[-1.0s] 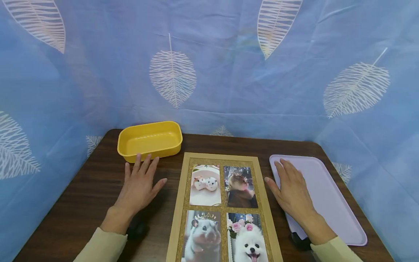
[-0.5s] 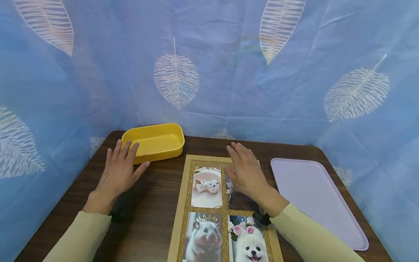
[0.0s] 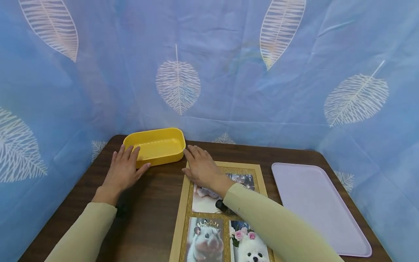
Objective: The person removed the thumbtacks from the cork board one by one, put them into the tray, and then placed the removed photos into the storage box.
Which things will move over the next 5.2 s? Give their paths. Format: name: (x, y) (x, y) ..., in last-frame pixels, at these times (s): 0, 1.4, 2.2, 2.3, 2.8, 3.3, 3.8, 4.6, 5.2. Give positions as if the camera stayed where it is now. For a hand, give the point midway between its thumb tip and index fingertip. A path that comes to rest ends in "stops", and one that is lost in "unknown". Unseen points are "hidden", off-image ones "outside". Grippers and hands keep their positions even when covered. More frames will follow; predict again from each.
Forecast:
yellow plastic storage box: (155, 146) (145, 173) (140, 187) (140, 189) (131, 189) (125, 187) stops
left hand: (148, 156) (171, 193) (177, 210) (177, 210) (163, 208) (158, 204) (180, 194) (207, 182) (208, 181)
right hand: (189, 159) (178, 162) (171, 176) (171, 177) (162, 178) (172, 172) (201, 166) (237, 172) (238, 176)

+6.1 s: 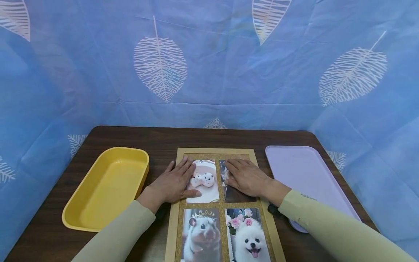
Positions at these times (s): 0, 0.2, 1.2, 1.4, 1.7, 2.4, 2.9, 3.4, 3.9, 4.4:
right hand: (230, 173) (230, 173) (231, 172) (227, 167) (216, 159) (207, 152) (207, 154) (206, 155) (205, 161) (205, 161)

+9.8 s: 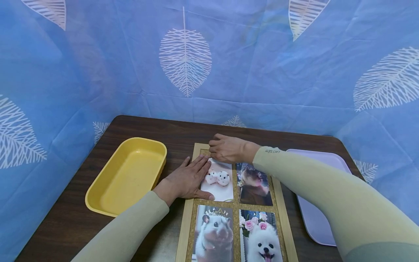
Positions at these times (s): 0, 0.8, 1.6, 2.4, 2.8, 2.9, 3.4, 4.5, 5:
right hand: (221, 157) (221, 157) (217, 157) (219, 158) (219, 159) (219, 159) (217, 158) (224, 155) (237, 157)

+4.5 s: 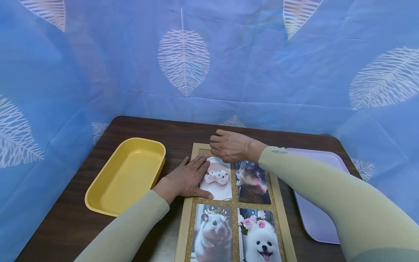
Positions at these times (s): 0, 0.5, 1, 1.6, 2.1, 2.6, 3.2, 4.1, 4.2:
right hand: (222, 154) (235, 156) (263, 159) (316, 171) (322, 176) (323, 175) (321, 179) (317, 171) (313, 169)

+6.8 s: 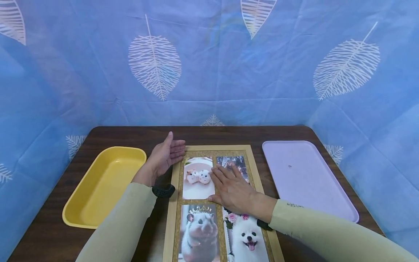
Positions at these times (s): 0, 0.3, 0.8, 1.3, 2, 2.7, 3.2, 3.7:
left hand: (184, 137) (183, 137) (181, 135) (182, 135) (184, 138) (191, 149) (194, 161) (195, 163)

